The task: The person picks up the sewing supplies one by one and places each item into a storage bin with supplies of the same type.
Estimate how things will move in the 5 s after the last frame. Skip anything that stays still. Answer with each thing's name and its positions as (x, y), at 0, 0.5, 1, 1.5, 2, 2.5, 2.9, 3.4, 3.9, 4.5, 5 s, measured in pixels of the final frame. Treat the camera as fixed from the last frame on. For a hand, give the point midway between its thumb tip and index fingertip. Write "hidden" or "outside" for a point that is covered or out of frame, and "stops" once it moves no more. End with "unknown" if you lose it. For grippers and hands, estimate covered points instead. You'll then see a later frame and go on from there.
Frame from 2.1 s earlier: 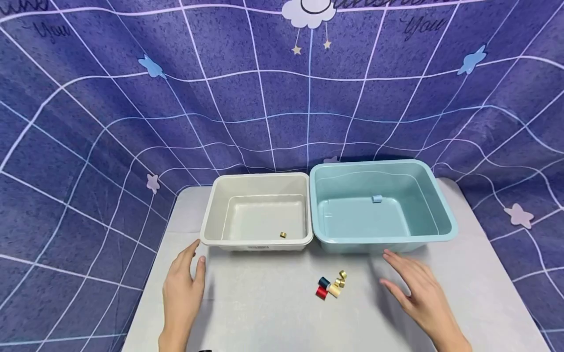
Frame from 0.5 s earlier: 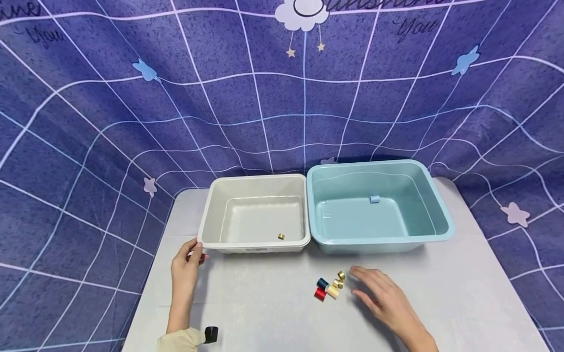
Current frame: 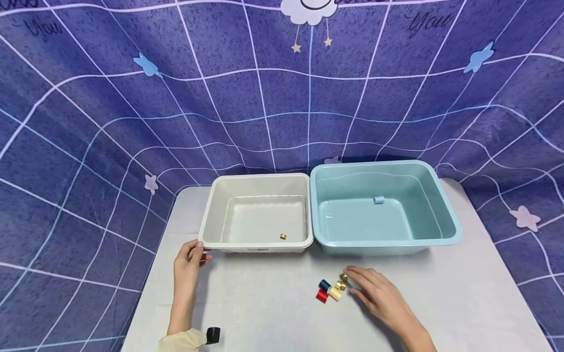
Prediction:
gold ring thimble: (344, 278) (342, 278) (345, 282) (349, 282) (336, 270) (311, 252) (284, 207) (268, 204) (255, 203) (238, 203) (235, 209)
gold ring thimble: (283, 236) (283, 236) (283, 236) (283, 236) (283, 236) (283, 236) (283, 236) (283, 236) (283, 236) (283, 236) (236, 216)
left hand: (195, 242) (198, 242) (197, 241) (196, 235) (195, 227) (194, 222) (194, 217) (193, 226) (194, 233) (197, 238) (197, 239)
right hand: (341, 282) (337, 283) (338, 281) (341, 281) (327, 272) (305, 253) (277, 209) (264, 210) (252, 208) (236, 207) (233, 215)

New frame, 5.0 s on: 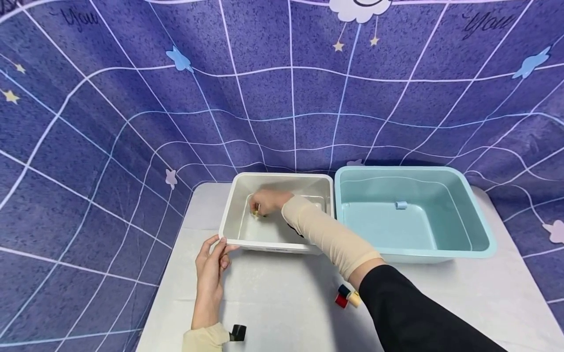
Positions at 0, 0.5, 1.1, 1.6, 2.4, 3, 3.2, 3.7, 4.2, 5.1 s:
gold ring thimble: (256, 208) (263, 215) (267, 212) (268, 210) (268, 214) (268, 215) (269, 215) (269, 210) (274, 210) (273, 216)
gold ring thimble: (256, 215) (263, 220) (266, 216) (271, 219) stops
right hand: (252, 214) (260, 216) (263, 215) (264, 218) (267, 219) (267, 219) (266, 218) (266, 219) (267, 221) (293, 246)

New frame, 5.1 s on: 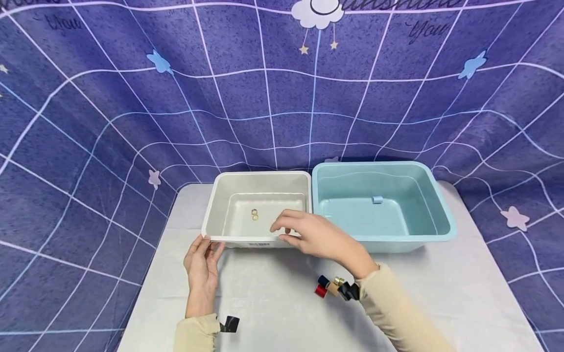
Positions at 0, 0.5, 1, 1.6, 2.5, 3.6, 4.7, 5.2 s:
pale yellow thread spool: (333, 289) (333, 289) (333, 289) (333, 289) (334, 289) (332, 284) (337, 274) (349, 251)
right hand: (269, 235) (301, 250) (318, 254) (334, 269) (329, 292) (327, 287) (333, 275) (348, 250)

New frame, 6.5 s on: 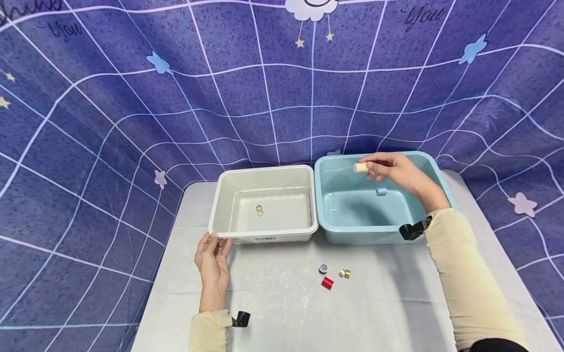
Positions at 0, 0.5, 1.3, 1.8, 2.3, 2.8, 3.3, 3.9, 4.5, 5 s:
pale yellow thread spool: (361, 167) (358, 176) (362, 188) (359, 192) (360, 192) (358, 194) (355, 198) (353, 201) (351, 192) (352, 192)
right hand: (357, 164) (355, 173) (357, 188) (355, 194) (358, 193) (358, 195) (358, 195) (346, 201) (350, 193) (343, 186)

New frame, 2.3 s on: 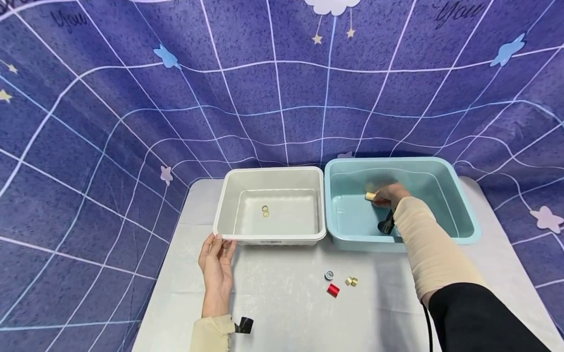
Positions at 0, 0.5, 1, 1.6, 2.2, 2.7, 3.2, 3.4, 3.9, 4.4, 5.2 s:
pale yellow thread spool: (371, 197) (369, 198) (367, 203) (364, 206) (362, 196) stops
right hand: (369, 197) (369, 200) (369, 200) (357, 205) (361, 197) (355, 190) (349, 190) (348, 192) (348, 208) (352, 238) (341, 271)

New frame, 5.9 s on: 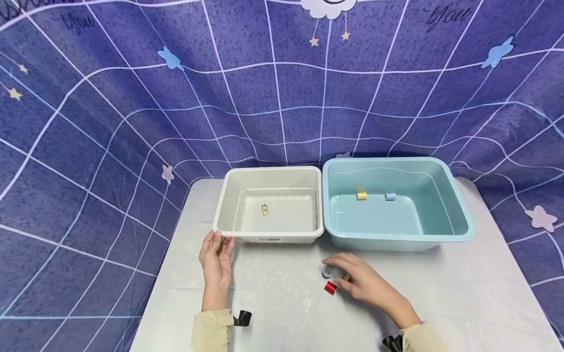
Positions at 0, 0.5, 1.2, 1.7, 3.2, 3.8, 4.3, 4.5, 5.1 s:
dark blue thread spool: (327, 273) (327, 273) (329, 273) (328, 271) (375, 234) (391, 208) (392, 191) (395, 186) (387, 183)
right hand: (323, 271) (321, 273) (322, 273) (321, 272) (367, 235) (382, 213) (384, 195) (385, 190) (377, 185)

